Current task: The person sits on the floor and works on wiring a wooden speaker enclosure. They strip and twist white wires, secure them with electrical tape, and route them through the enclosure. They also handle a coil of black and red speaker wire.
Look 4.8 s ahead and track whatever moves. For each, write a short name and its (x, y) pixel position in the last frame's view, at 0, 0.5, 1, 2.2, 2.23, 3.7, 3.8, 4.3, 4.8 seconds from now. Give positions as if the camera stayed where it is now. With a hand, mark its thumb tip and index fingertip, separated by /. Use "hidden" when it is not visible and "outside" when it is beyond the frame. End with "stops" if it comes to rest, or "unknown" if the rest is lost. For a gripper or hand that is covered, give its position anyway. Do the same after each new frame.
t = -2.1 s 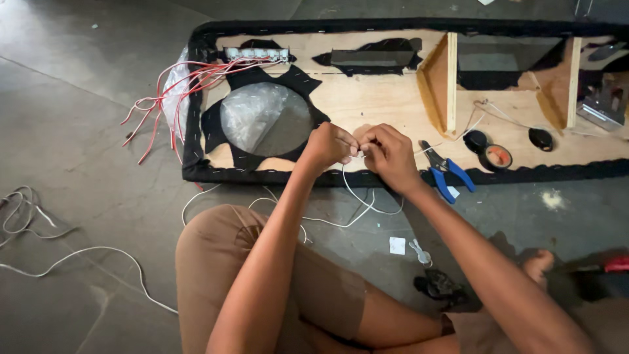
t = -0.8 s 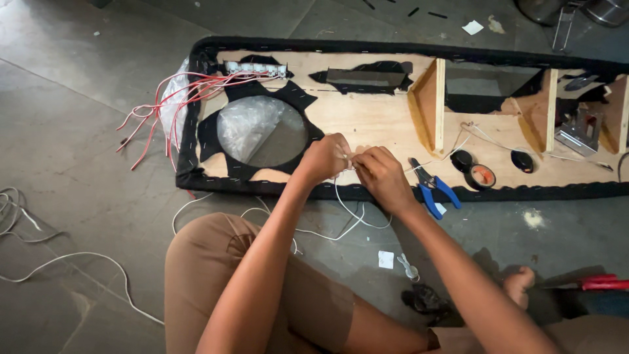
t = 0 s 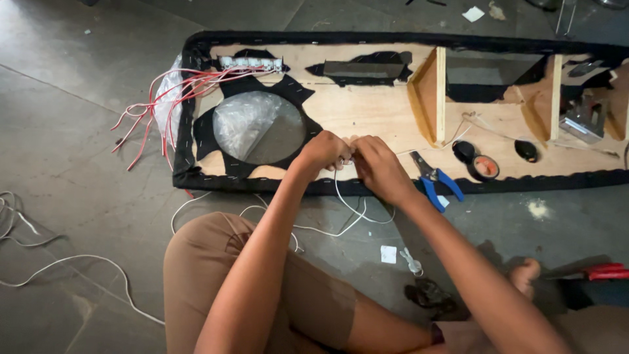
white wire: (336, 179) (336, 176) (329, 180) (333, 181) (332, 181) (331, 177) (332, 177) (346, 180) (366, 194)
roll of black electrical tape: (484, 167) (484, 167) (484, 167) (484, 167) (484, 167) (484, 167) (484, 167) (485, 166) (407, 156)
left hand: (348, 152)/(347, 158) (351, 156)/(351, 154) (349, 154)/(352, 156) (343, 156)/(346, 155) (343, 158)/(345, 156) (351, 155)/(347, 155) (351, 156)/(347, 155) (351, 155)/(351, 156) (394, 158)/(387, 144)
right hand: (360, 160)/(354, 147) (364, 158)/(360, 152) (360, 151)/(356, 137) (362, 154)/(362, 150) (361, 154)/(362, 150) (369, 145)/(366, 143) (398, 134)/(398, 134) (473, 179)/(485, 166) (403, 171)/(405, 155)

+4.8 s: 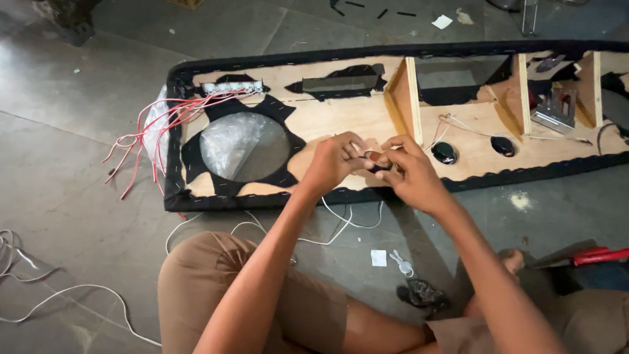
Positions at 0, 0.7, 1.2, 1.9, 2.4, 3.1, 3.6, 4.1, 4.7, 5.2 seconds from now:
white wire: (324, 202) (329, 203) (333, 211) (351, 198) (351, 198) (351, 198) (351, 198) (351, 198) (351, 198) (332, 197)
roll of black electrical tape: (376, 160) (374, 165) (371, 165) (389, 160) (393, 162) (480, 155) (477, 171) stops
strip of black tape: hidden hidden hidden (373, 159) hidden hidden (364, 144) (373, 155) (359, 167) (334, 154)
left hand: (370, 163)/(362, 150) (368, 171)/(355, 155) (358, 169)/(351, 166) (368, 160)/(368, 143) (382, 172)/(385, 164) (380, 161)/(383, 149) (364, 157)/(368, 135) (370, 170)/(374, 139) (314, 145)/(306, 155) (315, 172)/(321, 168)
right hand: (379, 175)/(379, 159) (379, 180)/(375, 166) (376, 178)/(362, 141) (382, 161)/(382, 161) (391, 160)/(387, 158) (472, 147)/(472, 137) (396, 145)/(393, 147) (378, 149)/(373, 155) (363, 167)/(361, 166) (339, 168)/(336, 150)

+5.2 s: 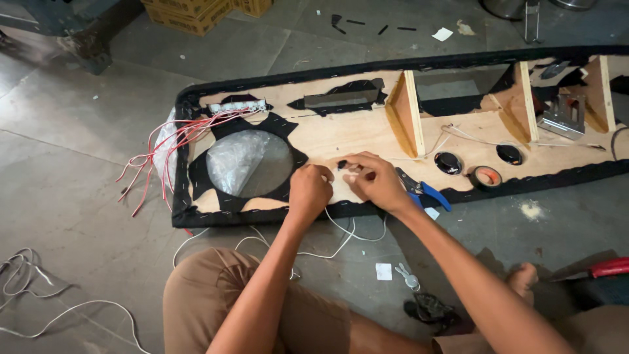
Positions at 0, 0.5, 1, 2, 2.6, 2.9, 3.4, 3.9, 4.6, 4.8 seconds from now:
white wire: (326, 207) (328, 207) (313, 210) (319, 207) (311, 208) (313, 208) stops
strip of black tape: (342, 164) (322, 156) (335, 169) (337, 175) (332, 172) (333, 175) (336, 178) (341, 184) stops
right hand: (348, 178)/(344, 160) (342, 181)/(321, 149) (343, 173)/(335, 164) (341, 182)/(338, 174) (341, 183)/(337, 174) (342, 187)/(340, 181) (347, 188)/(338, 174) (350, 178)/(347, 170) (345, 183)/(346, 168) (346, 184)/(352, 168)

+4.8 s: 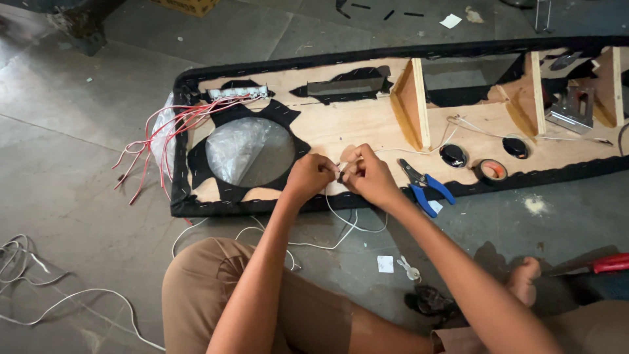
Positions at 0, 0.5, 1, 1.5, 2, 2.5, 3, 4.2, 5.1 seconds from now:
right hand: (347, 175)/(353, 159) (357, 165)/(353, 157) (348, 176)/(343, 169) (345, 168)/(345, 167) (347, 170)/(342, 155) (347, 179)/(342, 171) (352, 178)/(349, 167) (354, 178)/(341, 164) (349, 180)/(345, 171)

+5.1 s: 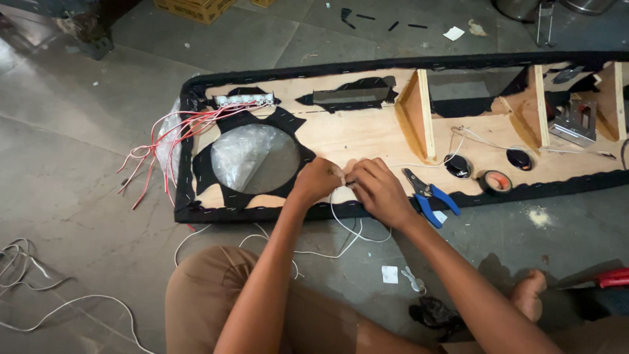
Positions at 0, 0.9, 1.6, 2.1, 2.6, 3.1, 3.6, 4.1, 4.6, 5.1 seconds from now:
right hand: (354, 188)/(351, 179) (357, 179)/(355, 175) (356, 186)/(355, 180) (356, 187)/(357, 178) (361, 184)/(357, 178) (356, 191)/(352, 178) (364, 187)/(361, 177) (360, 177)/(360, 172) (360, 174)/(359, 168) (358, 184)/(353, 173)

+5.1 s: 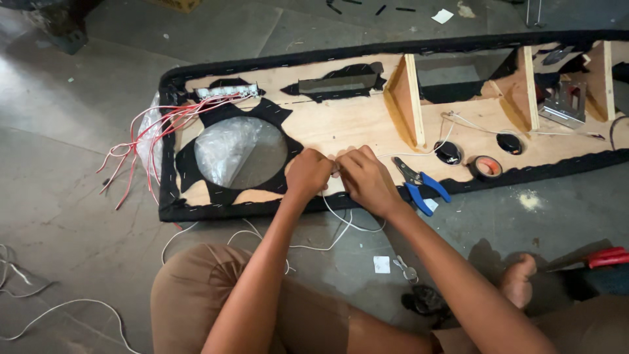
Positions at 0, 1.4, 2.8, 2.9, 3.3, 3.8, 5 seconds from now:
strip of black tape: (335, 172) (340, 169) (339, 180) (339, 180) hidden hidden (322, 169)
left hand: (332, 164)/(329, 177) (334, 173)/(333, 172) (335, 174)/(331, 173) (335, 178)/(331, 175) (331, 175)/(334, 174) (337, 178)/(325, 171) (324, 150)/(320, 155)
right hand: (345, 175)/(339, 163) (351, 172)/(345, 160) (346, 179)/(344, 173) (347, 179)/(346, 172) (366, 140)/(365, 138) (363, 149)/(356, 150) (394, 197)/(396, 161)

